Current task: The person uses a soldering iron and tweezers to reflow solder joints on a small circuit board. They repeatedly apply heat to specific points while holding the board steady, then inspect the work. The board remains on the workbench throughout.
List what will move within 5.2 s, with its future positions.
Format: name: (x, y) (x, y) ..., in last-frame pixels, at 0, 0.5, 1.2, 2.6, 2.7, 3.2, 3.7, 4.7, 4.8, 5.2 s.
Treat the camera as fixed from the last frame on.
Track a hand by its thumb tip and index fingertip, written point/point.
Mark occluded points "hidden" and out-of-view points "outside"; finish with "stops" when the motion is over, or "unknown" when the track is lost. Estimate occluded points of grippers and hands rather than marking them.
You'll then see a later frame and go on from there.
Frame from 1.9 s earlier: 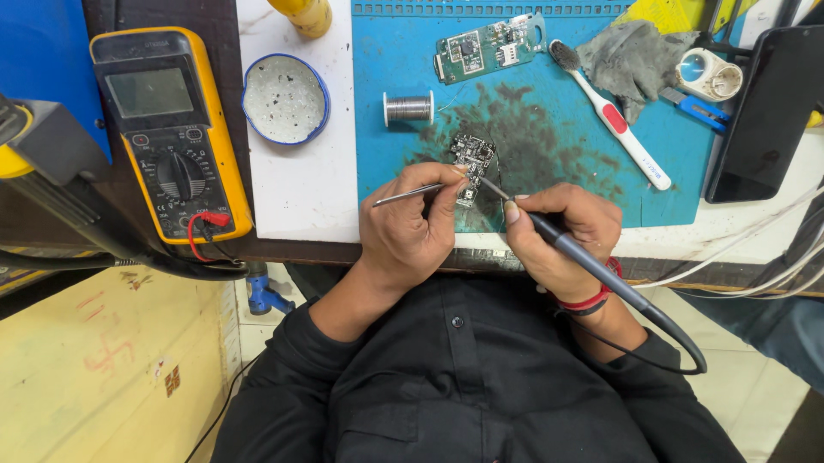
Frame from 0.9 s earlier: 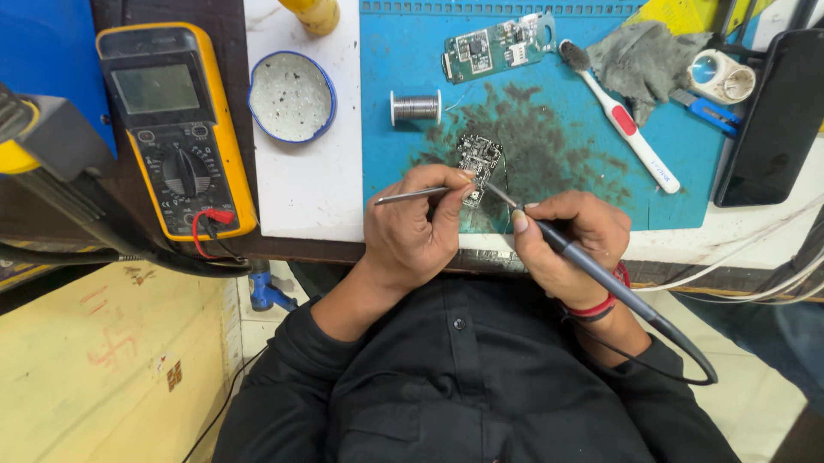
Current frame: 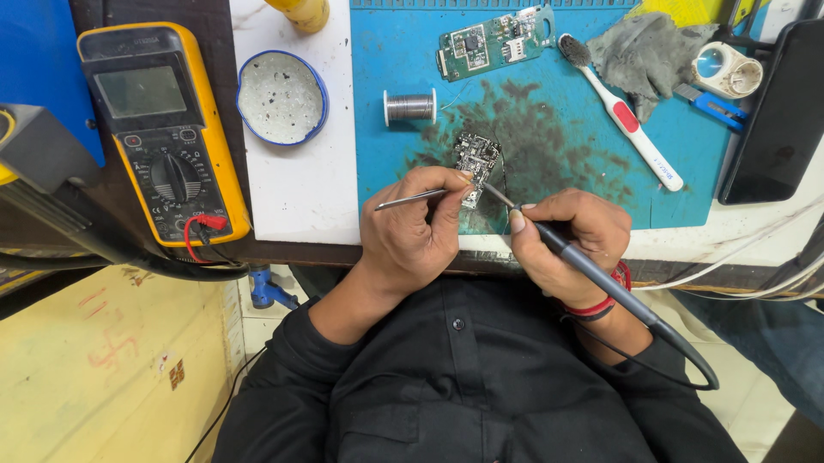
gray soldering iron: (587, 266) (586, 265) (585, 266) (515, 230) (505, 226) (563, 233) (583, 271) stops
metal tweezers: (421, 197) (421, 196) (421, 195) (369, 195) (365, 194) (414, 193) (427, 197) stops
small black circuit board: (474, 168) (473, 168) (472, 168) (466, 167) (462, 165) (493, 154) stops
left hand: (466, 184)/(457, 181) (466, 184)/(457, 181) (465, 183)/(456, 177) (429, 182)/(411, 173) (421, 181)/(402, 173) (464, 184)/(450, 172) (473, 188)/(461, 179) stops
right hand: (517, 216)/(532, 212) (517, 213)/(532, 212) (515, 215)/(530, 212) (489, 212)/(489, 160) (479, 213)/(475, 155) (521, 208)/(571, 160) (529, 215)/(541, 217) (524, 214)/(538, 217) stops

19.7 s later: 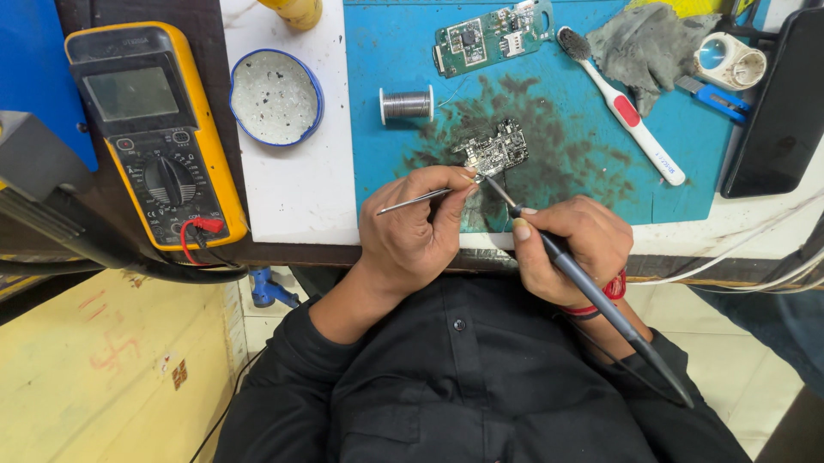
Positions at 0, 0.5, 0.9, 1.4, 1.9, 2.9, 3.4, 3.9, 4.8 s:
gray soldering iron: (574, 271) (535, 238) (530, 213) (529, 222) (597, 267) (581, 279) (583, 279) (580, 278) (576, 275)
metal tweezers: (425, 198) (419, 187) (380, 195) (382, 192) (433, 207) stops
small black circuit board: (494, 150) (481, 148) (464, 141) (470, 170) stops
left hand: (473, 185)/(460, 180) (467, 177)/(454, 170) (439, 182)/(424, 170) (439, 184)/(419, 167) (480, 193)/(470, 186) stops
right hand: (524, 216)/(536, 215) (512, 188)/(509, 165) (485, 176)/(504, 122) (487, 207)/(497, 151) (540, 218)/(557, 208) (533, 223)/(546, 222) (533, 222)/(548, 222) (532, 221)/(547, 221) (531, 217)/(543, 217)

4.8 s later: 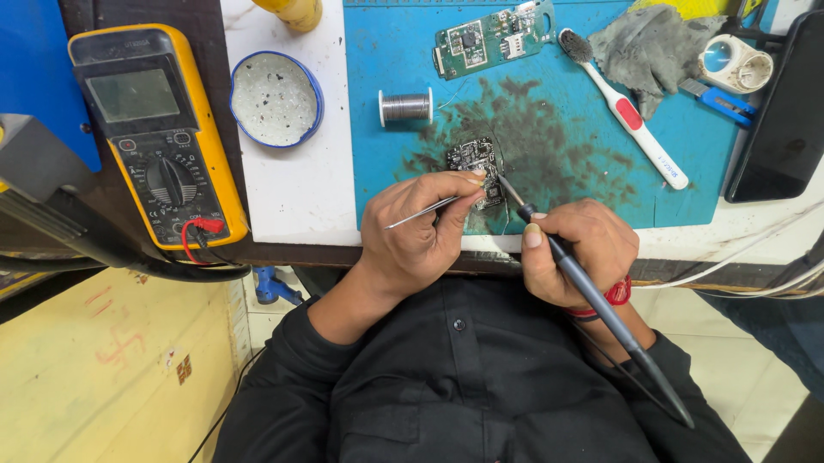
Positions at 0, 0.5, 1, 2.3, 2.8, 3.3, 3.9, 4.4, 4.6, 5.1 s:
gray soldering iron: (577, 278) (575, 277) (533, 231) (594, 268) (593, 267) (589, 267) stops
right hand: (532, 219)/(545, 219) (533, 221)/(545, 222) (491, 204)/(515, 173) (530, 202)/(540, 204) (528, 203)/(539, 203) (525, 203)/(536, 202) stops

